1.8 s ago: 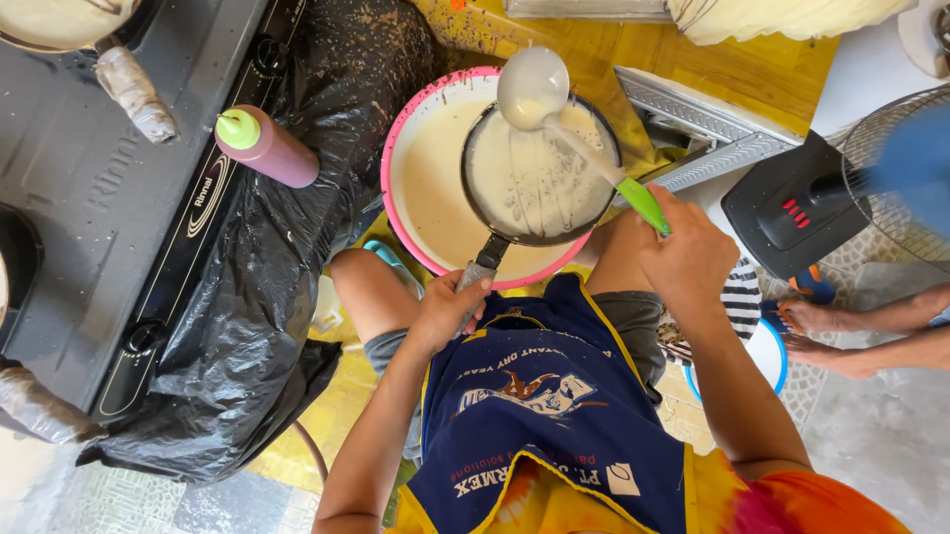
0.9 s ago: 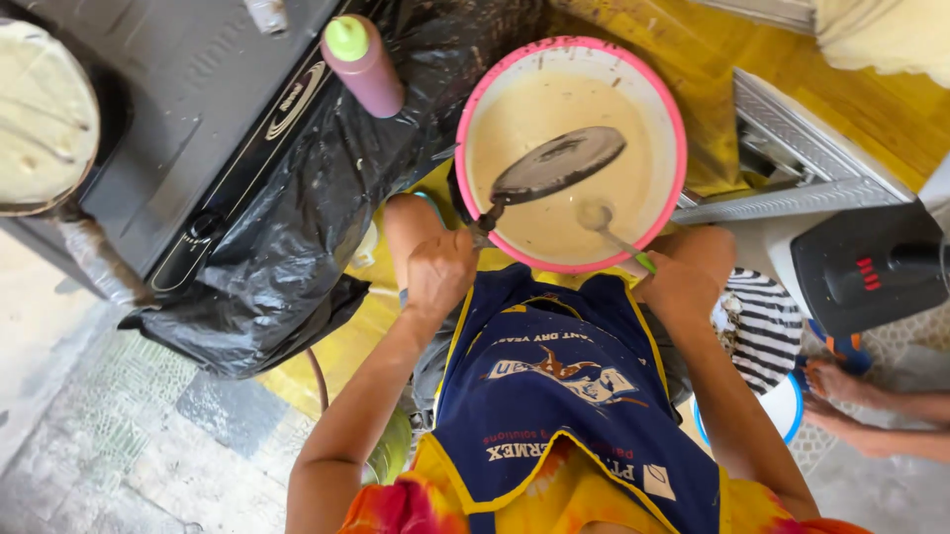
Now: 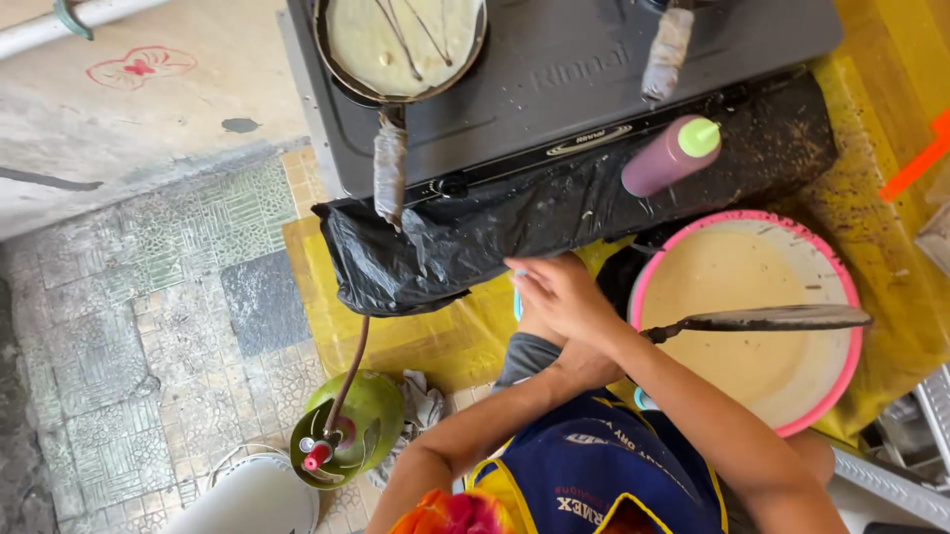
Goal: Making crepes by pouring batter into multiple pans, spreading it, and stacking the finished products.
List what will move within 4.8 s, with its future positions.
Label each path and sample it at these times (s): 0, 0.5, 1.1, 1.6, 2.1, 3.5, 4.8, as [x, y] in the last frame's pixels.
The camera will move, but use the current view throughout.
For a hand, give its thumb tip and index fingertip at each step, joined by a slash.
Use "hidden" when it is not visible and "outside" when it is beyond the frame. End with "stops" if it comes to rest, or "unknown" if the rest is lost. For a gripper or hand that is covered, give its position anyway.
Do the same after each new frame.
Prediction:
small black crepe pan with wrapped handle: [772, 319] [724, 234] [391, 12] [388, 57] stops
small black crepe pan with wrapped handle: [401, 37] [396, 9] [880, 158] outside outside [671, 300] [454, 166]
chocolate squeeze bottle with green cap: [671, 156] [671, 156] [671, 156] [671, 156] [671, 156] [815, 346] [663, 152]
left hand: [622, 323]/[613, 336] [585, 302]/[566, 324] [400, 131]/[401, 152] unknown
right hand: [513, 279]/[509, 263] [374, 113]/[376, 130] [932, 386]/[863, 323] outside outside [773, 344]/[806, 311] [621, 178]/[683, 139]

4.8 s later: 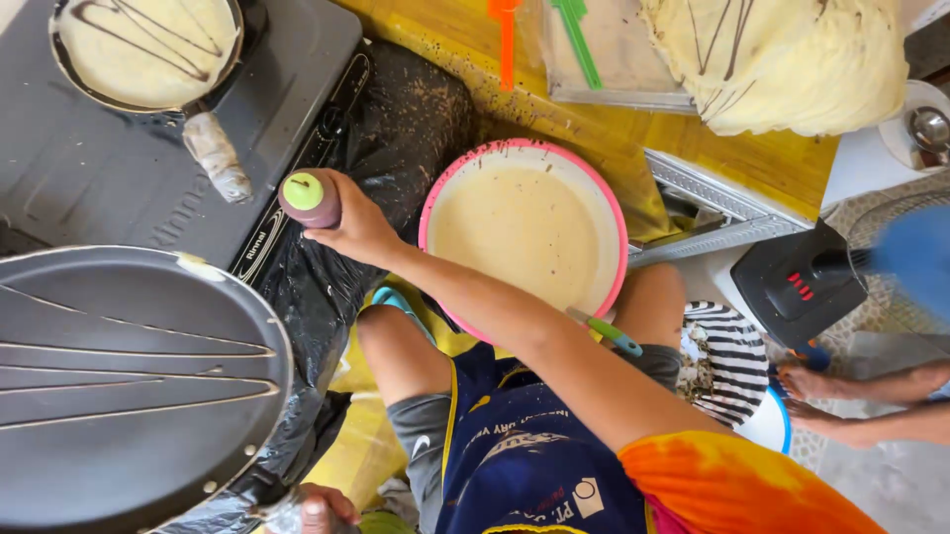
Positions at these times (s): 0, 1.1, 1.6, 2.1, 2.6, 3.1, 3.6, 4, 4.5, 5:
small black crepe pan with wrapped handle: [131, 386] [492, 223] [475, 200] [462, 191] [538, 236] [558, 226] [574, 230] [554, 223] [515, 219] [544, 248]
ladle with green handle: [600, 328] [639, 255] [572, 205] [540, 203] [575, 220] [623, 202] [600, 218] [622, 232] [637, 226] [579, 298]
left hand: [319, 491]/[351, 508] [452, 315]/[421, 324] [449, 282]/[452, 305] [478, 316]/[488, 326] [500, 289]/[496, 311] [517, 333]/[502, 349] [526, 340]/[512, 352] [514, 334]/[507, 345] [489, 328]/[465, 345] [480, 355]/[470, 357]
right hand: [309, 240]/[320, 171] [739, 287]/[706, 252] [677, 262]/[650, 228] [656, 257]/[623, 229] [651, 284]/[642, 247] [673, 284]/[680, 250] [669, 289]/[674, 256] [689, 305]/[697, 276] [697, 307]/[705, 268] [613, 328]/[609, 317]

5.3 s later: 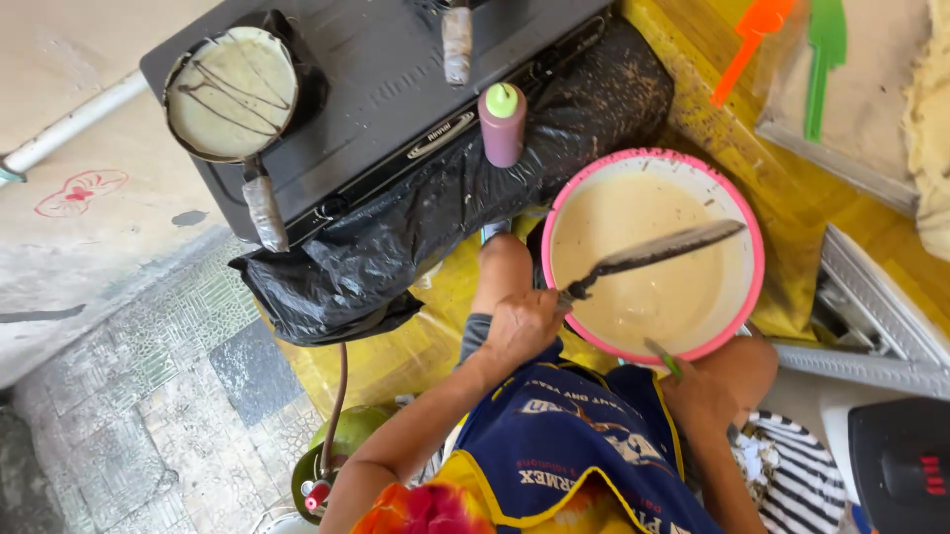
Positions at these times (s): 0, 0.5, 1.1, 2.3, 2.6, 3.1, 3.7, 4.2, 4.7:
small black crepe pan with wrapped handle: [668, 248] [641, 226] outside [450, 67] stops
small black crepe pan with wrapped handle: [456, 37] [456, 37] outside outside outside [385, 107] [413, 183] [646, 264] [635, 236]
ladle with green handle: [663, 357] [672, 365] [682, 373] stops
chocolate squeeze bottle with green cap: [502, 123] [502, 123] [502, 123] [502, 123] [502, 123] [502, 123] [539, 114] [699, 266] [745, 294]
left hand: [567, 311]/[553, 304] [575, 304]/[561, 314] [495, 62]/[493, 92] [519, 281]/[496, 310] [660, 264]/[650, 248] [496, 264]/[483, 251] [430, 309]/[426, 325] [585, 343]/[568, 357] [571, 331]/[559, 346]
right hand: [671, 380]/[664, 347] [451, 93]/[488, 80] outside outside [926, 223]/[917, 220] [540, 244]/[536, 247] [516, 124]/[556, 87] [681, 311]/[708, 259] [697, 286]/[750, 255]

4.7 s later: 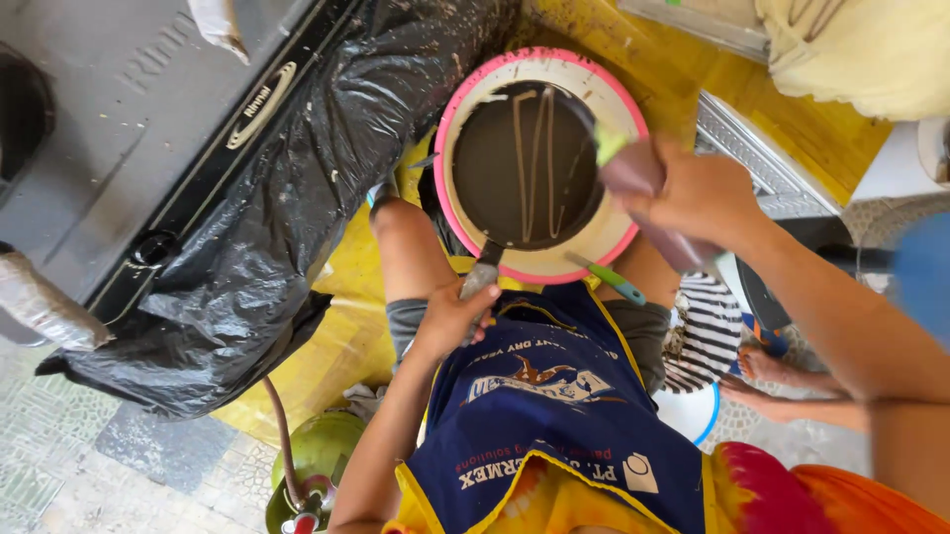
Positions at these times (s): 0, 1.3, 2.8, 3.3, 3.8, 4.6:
small black crepe pan with wrapped handle: [527, 163] [562, 181] [574, 128] [613, 176] [593, 168] [568, 190]
ladle with green handle: [604, 276] [644, 205] [589, 181] [632, 159] [662, 155] [598, 267]
chocolate squeeze bottle with green cap: [653, 197] [345, 74] stops
left hand: [497, 290]/[489, 307] [476, 263]/[447, 267] [514, 224]/[522, 246] [530, 268]/[514, 278] [512, 264]/[493, 266] [465, 264]/[463, 258]
right hand: [609, 207]/[646, 153] [712, 230]/[710, 235] [692, 254]/[683, 224] [687, 244]/[698, 216] [703, 247]/[718, 225] [619, 294]/[619, 273]

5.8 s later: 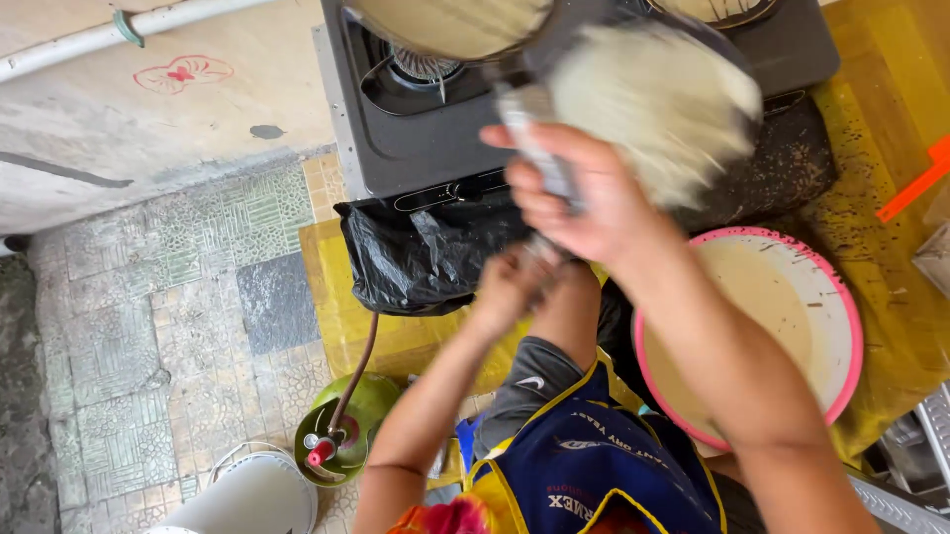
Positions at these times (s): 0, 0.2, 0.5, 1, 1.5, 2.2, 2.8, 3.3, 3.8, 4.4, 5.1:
small black crepe pan with wrapped handle: [450, 18] [647, 33] [907, 249] outside outside [590, 143] [693, 312] [790, 384] [607, 195] [704, 296] [760, 314]
small black crepe pan with wrapped handle: [653, 111] [465, 54] [488, 43] [531, 114] stops
ladle with green handle: [759, 465] [761, 468] [761, 468] [761, 468] [761, 468] [761, 468] [761, 468] [761, 468] [761, 468] [743, 430] [873, 448]
chocolate squeeze bottle with green cap: [679, 166] [679, 166] [679, 166] [679, 166] [679, 166] [679, 166] [807, 346] [880, 458] [796, 247] [671, 171] [671, 171]
left hand: [554, 256]/[551, 264] [457, 173]/[459, 192] [436, 137]/[441, 157] [481, 284]/[496, 329] [634, 379]/[623, 381] [593, 340]/[589, 332] [619, 384]/[598, 400] [696, 428]/[667, 435] [575, 366]/[565, 363] [618, 398]/[585, 401] [659, 350]/[636, 335]
right hand: [531, 131]/[492, 135] [752, 235]/[689, 200] [949, 463]/[878, 398] outside outside [650, 283]/[639, 288] [763, 351]/[802, 309] [843, 463]/[886, 438] [764, 262]/[824, 228] [755, 448]/[753, 453] outside/[946, 513]

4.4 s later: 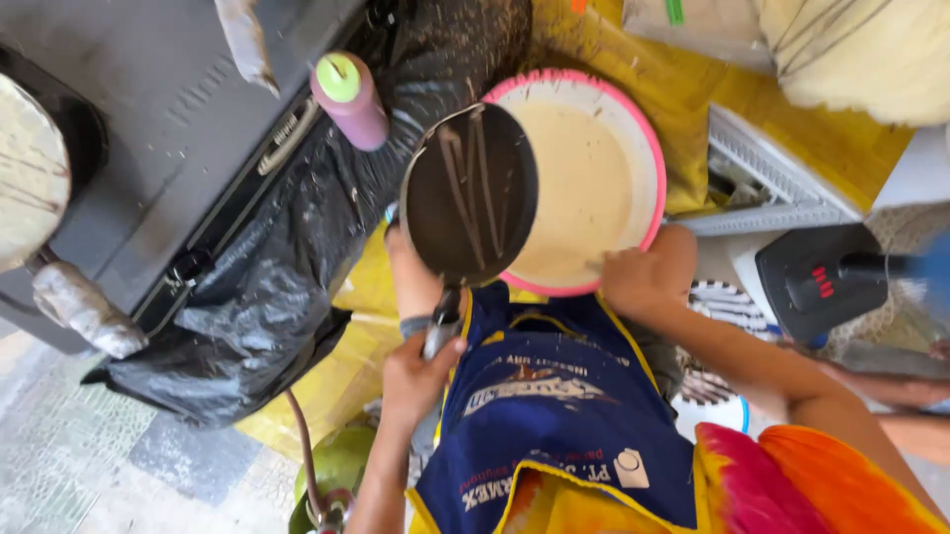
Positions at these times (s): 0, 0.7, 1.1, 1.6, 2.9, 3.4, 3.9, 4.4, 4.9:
small black crepe pan with wrapped handle: [469, 194] [529, 172] [537, 159] [512, 152] [615, 178] [621, 183] [579, 178] [571, 176] [568, 178]
ladle with green handle: [597, 266] [680, 220] [629, 183] [624, 137] [706, 181] [738, 160] [664, 244] [614, 276] [599, 272]
left hand: [461, 342]/[441, 363] [473, 268]/[444, 272] [482, 235]/[478, 257] [499, 276]/[504, 286] [548, 299]/[538, 300] [550, 298]/[541, 301] [489, 273]/[467, 277] [496, 274]/[485, 268] [522, 289]/[519, 306]
right hand: [612, 273]/[615, 277] [756, 253]/[746, 230] [714, 247]/[703, 216] [711, 215]/[700, 181] [746, 264]/[749, 233] [755, 248]/[767, 219] [687, 278]/[680, 269] [629, 292]/[627, 278] [253, 83]/[307, 79]

